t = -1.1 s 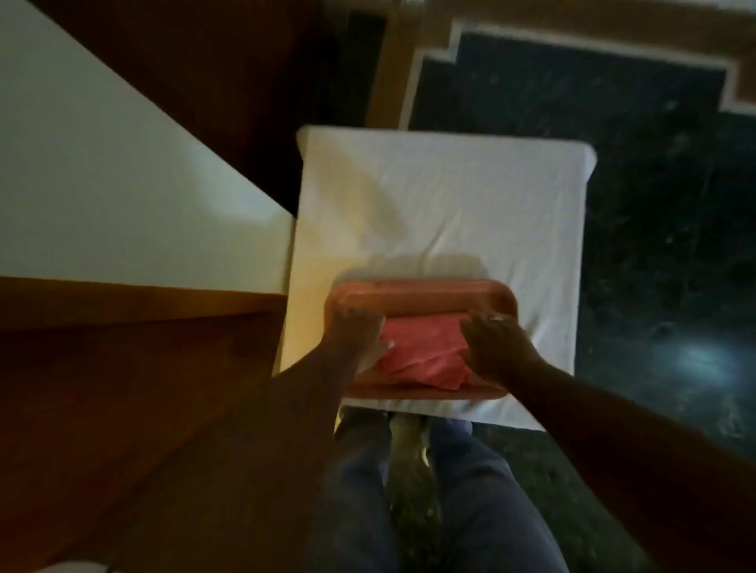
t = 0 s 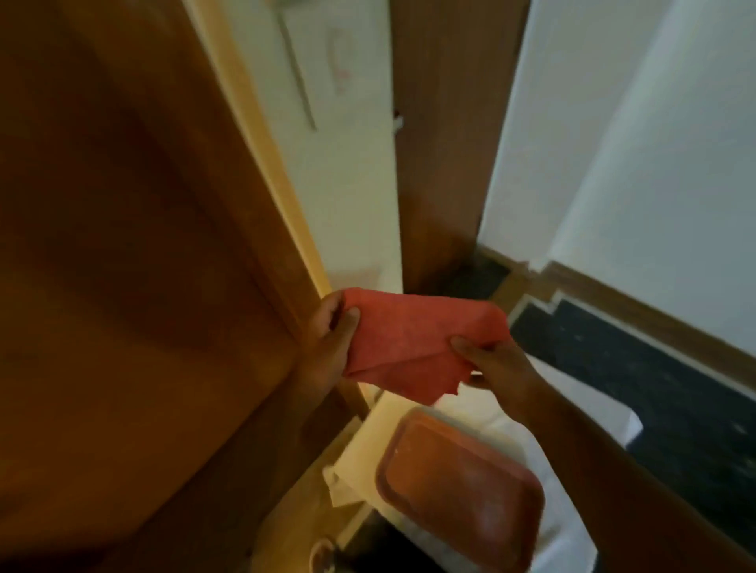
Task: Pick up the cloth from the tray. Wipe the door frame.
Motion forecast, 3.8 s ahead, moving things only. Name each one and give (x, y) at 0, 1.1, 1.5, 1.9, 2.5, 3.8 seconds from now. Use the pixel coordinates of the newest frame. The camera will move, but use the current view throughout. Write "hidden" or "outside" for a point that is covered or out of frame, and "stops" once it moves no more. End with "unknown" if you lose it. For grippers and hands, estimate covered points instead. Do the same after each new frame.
red cloth: (419, 343) hidden outside hidden hidden hidden

